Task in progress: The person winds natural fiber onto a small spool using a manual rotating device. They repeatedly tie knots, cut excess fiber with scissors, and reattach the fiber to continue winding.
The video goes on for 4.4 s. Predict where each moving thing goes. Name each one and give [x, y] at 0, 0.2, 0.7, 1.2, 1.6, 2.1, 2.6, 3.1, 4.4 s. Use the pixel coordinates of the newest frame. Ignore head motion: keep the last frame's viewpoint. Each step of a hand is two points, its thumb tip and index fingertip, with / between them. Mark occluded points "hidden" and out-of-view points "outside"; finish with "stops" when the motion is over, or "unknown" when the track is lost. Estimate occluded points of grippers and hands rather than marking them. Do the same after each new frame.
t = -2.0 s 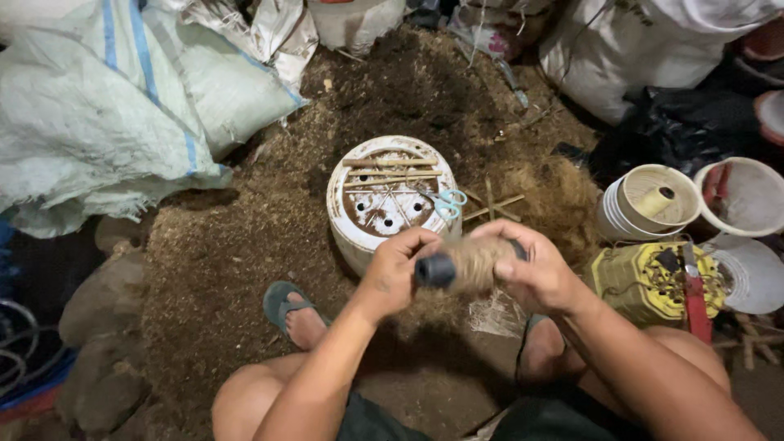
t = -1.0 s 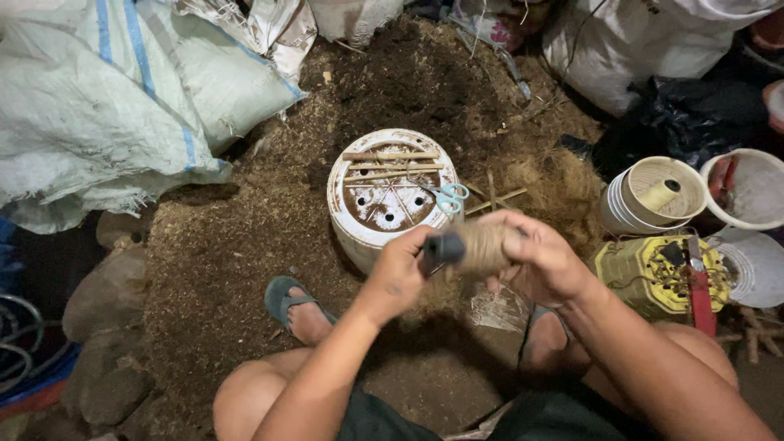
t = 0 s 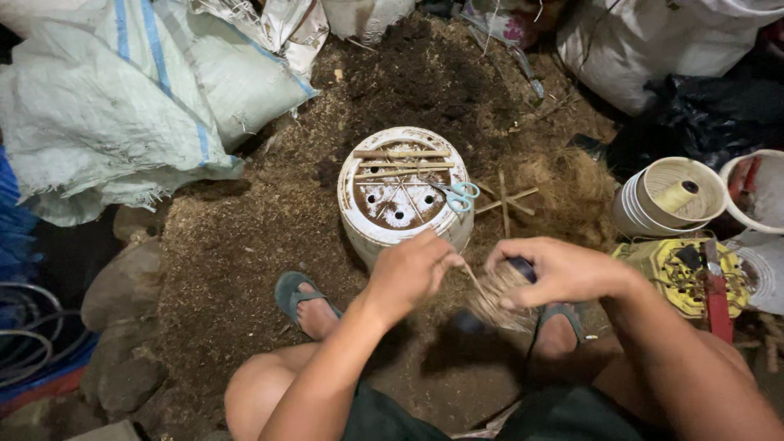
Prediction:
black spool of brown twine: [496, 295] [497, 242] [483, 263] [488, 198] [468, 217] [454, 207] [407, 202] [393, 204] [393, 204]
flat bamboo stick: [401, 153] [401, 153] [401, 153] [401, 153] [401, 153] [401, 153] [401, 153] [401, 153] [508, 181]
left hand: [456, 262]/[450, 261] [455, 269]/[464, 262] [448, 256]/[440, 252] [454, 259]/[452, 260] [464, 247]/[458, 247] [432, 242]/[434, 246] [394, 188]/[394, 193] [406, 202]/[405, 196] [435, 210]/[406, 181]
right hand: [509, 305]/[492, 279] [532, 230]/[500, 223] [488, 278]/[483, 250] [510, 193]/[494, 197] [468, 223]/[475, 208] [463, 198]/[459, 203] [400, 216]/[410, 191] [421, 201]/[420, 186] [521, 195]/[495, 187]

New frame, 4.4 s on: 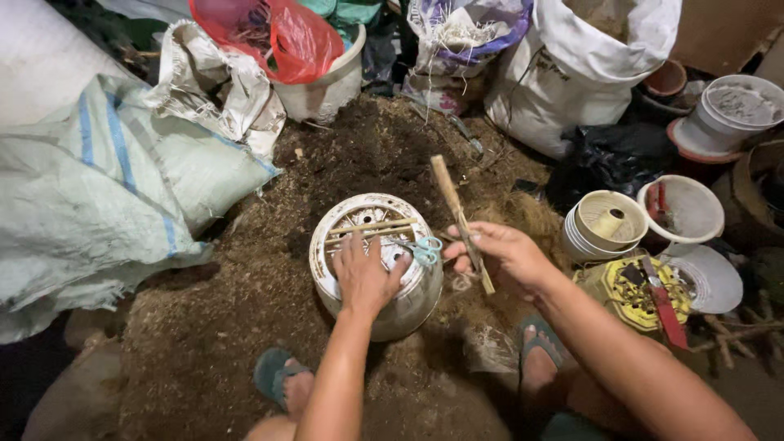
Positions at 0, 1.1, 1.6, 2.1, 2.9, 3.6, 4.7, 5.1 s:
flat bamboo stick: [463, 225] [399, 302] [369, 327] [324, 349] [380, 388] [397, 371] [427, 310] [407, 302]
loose length of brown twine: [463, 272] [476, 237] [511, 219] [510, 262] [445, 330] [441, 295] [443, 308] [428, 300]
left hand: [405, 259]/[375, 236] [398, 276]/[398, 258] [358, 285]/[353, 269] [306, 283]/[308, 276] [427, 307]/[436, 305] [419, 325]/[415, 307] [431, 305]/[430, 285] [421, 297]/[422, 291]
right hand: [477, 236]/[454, 232] [524, 216]/[518, 226] [629, 168]/[632, 183] unknown

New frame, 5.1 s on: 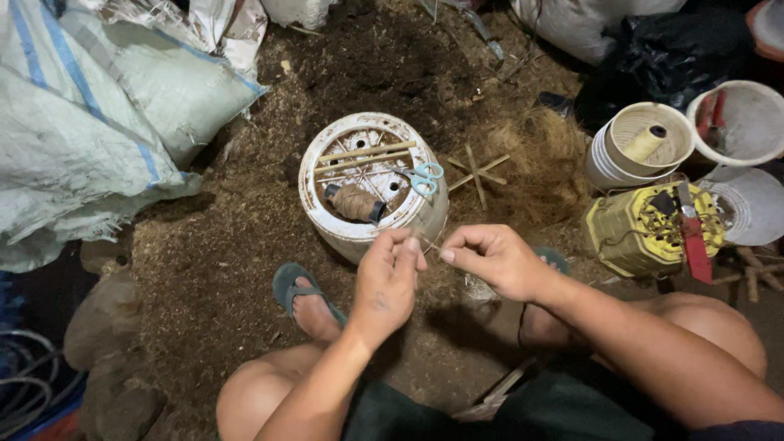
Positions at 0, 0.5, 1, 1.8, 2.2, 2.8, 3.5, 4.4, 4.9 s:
flat bamboo stick: [404, 249] [434, 257] [431, 241] [408, 241] [380, 326] [416, 233] [418, 329] [404, 321] [308, 206]
loose length of brown twine: [430, 246] [454, 224] [469, 206] [469, 195] [475, 199] [438, 226] [447, 246] [471, 220] [539, 189]
left hand: [421, 243]/[423, 236] [442, 260]/[440, 255] [424, 244]/[419, 249] [404, 233]/[415, 245] [412, 239]/[414, 239] [413, 234]/[409, 216] [433, 238]/[447, 248] [429, 240]/[431, 227] [361, 174]/[361, 165]
right hand: [448, 255]/[442, 260] [472, 210]/[469, 211] [499, 187]/[496, 186] [507, 183]/[504, 181] [517, 172]/[512, 170] [471, 240]/[458, 201] [460, 244]/[456, 249] [485, 206]/[475, 206] [547, 167]/[539, 172]

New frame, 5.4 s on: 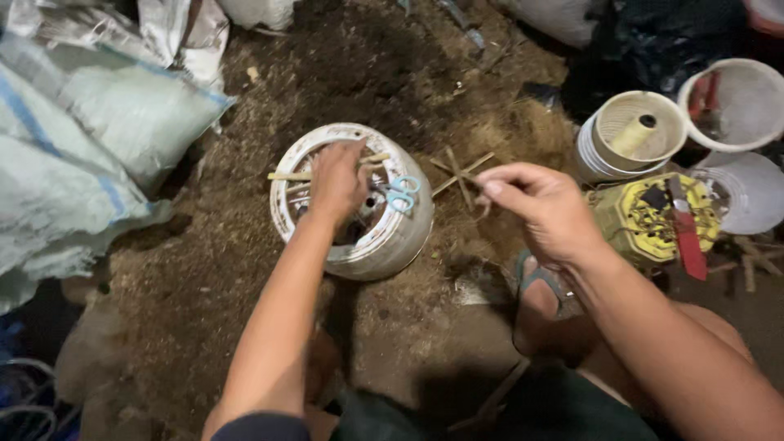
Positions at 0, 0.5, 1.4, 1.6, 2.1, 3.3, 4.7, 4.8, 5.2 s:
flat bamboo stick: [321, 174] [304, 182] stops
loose length of brown twine: [481, 200] [398, 243] hidden hidden hidden hidden hidden hidden hidden
left hand: [374, 164]/[371, 142] [395, 255]/[401, 252] [286, 230]/[291, 230] [293, 227]/[298, 228] [314, 215]/[318, 207] [348, 226]/[350, 224] [338, 219]/[341, 215] [338, 218]/[342, 216] [349, 225]/[348, 217]
right hand: [492, 189]/[484, 181] [398, 242]/[402, 245] [351, 199]/[345, 190] [339, 185]/[337, 182] [339, 205]/[339, 200] [353, 221]/[353, 216] [350, 212]/[358, 214] [349, 216]/[357, 217] [349, 206]/[358, 210]

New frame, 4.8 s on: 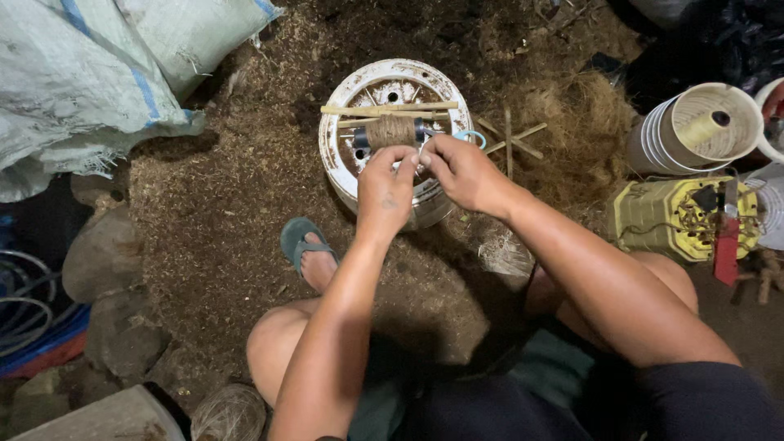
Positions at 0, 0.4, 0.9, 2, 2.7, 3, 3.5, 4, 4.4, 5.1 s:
left hand: [414, 158]/[416, 156] [423, 168]/[420, 158] [411, 151]/[414, 130] [376, 136]/[388, 139] [409, 162]/[408, 154] [403, 163]/[403, 161] [395, 156]/[392, 149] [392, 151]/[393, 152] [398, 153]/[404, 155] [398, 146]/[401, 147]
right hand: [424, 157]/[430, 161] [427, 147]/[434, 153] [417, 158]/[413, 149] [417, 150]/[427, 151] [415, 151]/[425, 157] [410, 161]/[403, 153] [407, 158]/[407, 160] [408, 159]/[409, 156] [411, 154]/[411, 150] [406, 154]/[406, 145]

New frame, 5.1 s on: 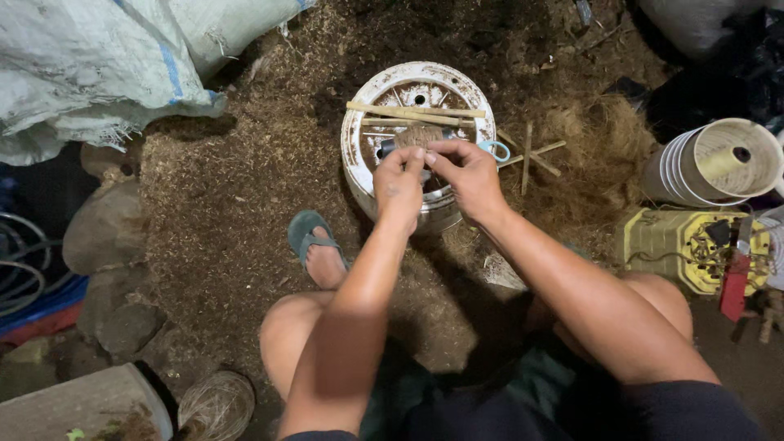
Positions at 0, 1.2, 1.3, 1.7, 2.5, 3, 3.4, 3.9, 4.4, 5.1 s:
light blue scissors: [488, 151] [488, 151] [488, 151] [488, 151] [488, 151] [488, 151] [488, 151] [488, 151] [479, 163] [455, 189]
loose length of brown twine: hidden [441, 146] [441, 148] [446, 162] [458, 194] [458, 198] [458, 199] hidden hidden hidden
left hand: [421, 150]/[424, 152] [426, 166]/[430, 152] [425, 166]/[429, 155] [420, 162]/[426, 155] [435, 211]/[446, 196] [433, 210]/[444, 196] [434, 210]/[447, 199] [417, 173]/[423, 175] [411, 140]/[419, 137] [429, 143]/[430, 140]
right hand: [430, 159]/[430, 150] [452, 128]/[449, 134] [453, 128]/[450, 134] [460, 141]/[462, 115] [472, 210]/[477, 212] [469, 204]/[475, 208] [466, 205]/[472, 210] [489, 172]/[500, 177] [489, 190]/[494, 157] [443, 201]/[449, 173]

